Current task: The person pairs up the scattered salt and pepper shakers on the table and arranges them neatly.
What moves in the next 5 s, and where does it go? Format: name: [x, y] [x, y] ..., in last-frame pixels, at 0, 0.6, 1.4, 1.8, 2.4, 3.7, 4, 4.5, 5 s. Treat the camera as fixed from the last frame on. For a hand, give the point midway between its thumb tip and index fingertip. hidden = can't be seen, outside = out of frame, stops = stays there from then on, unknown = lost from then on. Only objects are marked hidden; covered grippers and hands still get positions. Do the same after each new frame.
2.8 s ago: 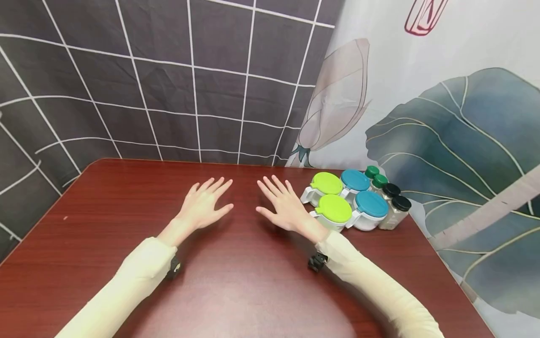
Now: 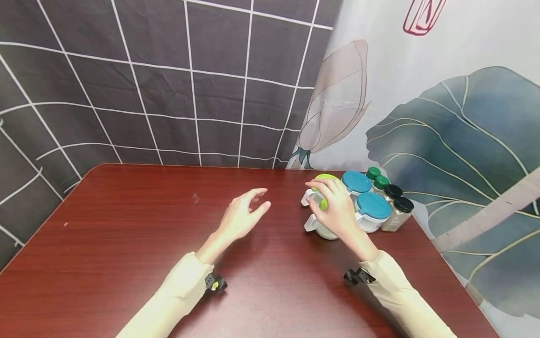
left hand: [271, 197] [285, 197] [304, 197] [310, 200] [317, 202] [323, 210] stops
right hand: [311, 191] [325, 188] [346, 189] [353, 189] [360, 193] [384, 200] [389, 201] [397, 201] [402, 200]

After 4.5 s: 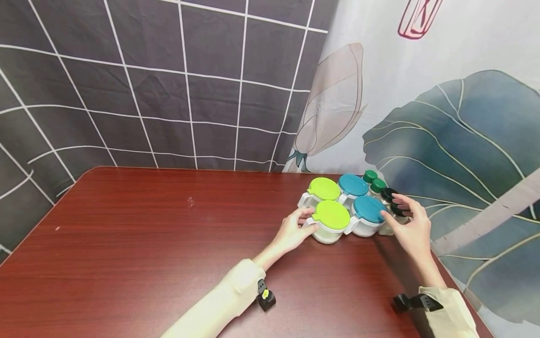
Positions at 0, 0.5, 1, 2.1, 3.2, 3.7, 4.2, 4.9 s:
right hand: [393, 204] [399, 203] [401, 196] [395, 184] [389, 180] [388, 181] [387, 181] [385, 186]

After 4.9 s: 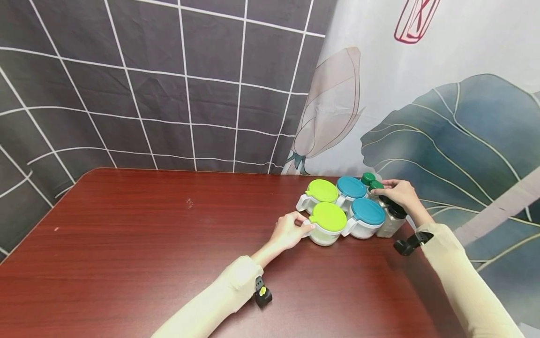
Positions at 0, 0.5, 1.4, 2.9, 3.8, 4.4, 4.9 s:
white seasoning pot with lime-green lid: [327, 223] [327, 224] [325, 223] [311, 217] [300, 215] [292, 214] [284, 211]
small shaker with green cap: [375, 191] [375, 190] [384, 184] [393, 175] [386, 171] [376, 172] [369, 175]
left hand: [315, 226] [316, 226] [313, 223] [298, 220] [287, 218] [279, 216] [271, 215]
right hand: [383, 188] [384, 188] [395, 180] [405, 167] [399, 161] [388, 163] [381, 166]

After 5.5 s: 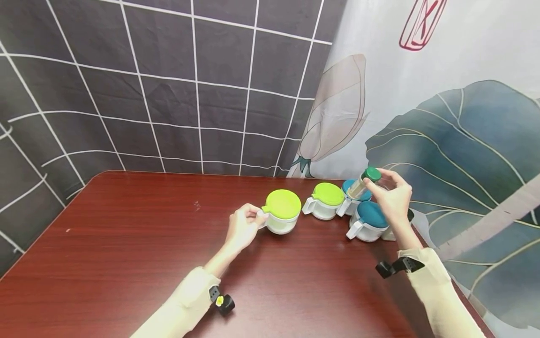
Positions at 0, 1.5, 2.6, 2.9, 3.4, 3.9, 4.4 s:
white seasoning pot with lime-green lid: [282, 211] [260, 212] [245, 210] [240, 209] [235, 208] [231, 203] [228, 200]
small shaker with green cap: [364, 183] [332, 191] [305, 195] [301, 195] [288, 196] [278, 195] [271, 193]
left hand: [268, 216] [246, 218] [231, 217] [226, 216] [222, 215] [217, 211] [214, 208]
right hand: [376, 175] [342, 182] [314, 186] [309, 186] [294, 187] [284, 186] [277, 185]

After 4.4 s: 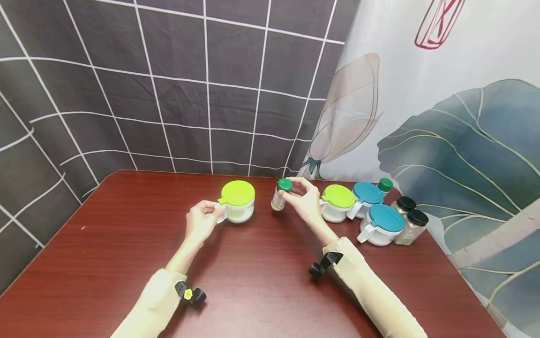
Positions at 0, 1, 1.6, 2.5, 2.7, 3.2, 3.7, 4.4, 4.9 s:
white seasoning pot with lime-green lid: [237, 201] [231, 194] [223, 192] [216, 189] stops
small shaker with green cap: [281, 194] [262, 192] [256, 190] [246, 187] [244, 186] [240, 187] [238, 188] stops
left hand: [224, 208] [218, 201] [210, 199] [204, 197] [202, 197] [200, 196] [200, 198] [200, 195] [199, 193]
right hand: [287, 186] [268, 183] [260, 181] [249, 178] [247, 177] [242, 178] [240, 180] stops

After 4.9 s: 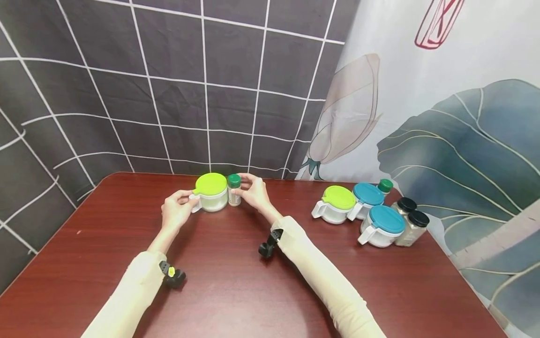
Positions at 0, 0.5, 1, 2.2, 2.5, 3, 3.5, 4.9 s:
left hand: [197, 196] [192, 194] [187, 194] [187, 194] [184, 192] [184, 187] [194, 187] [240, 193]
right hand: [236, 183] [232, 183] [226, 184] [227, 183] [226, 182] [231, 182] [238, 182] [267, 190]

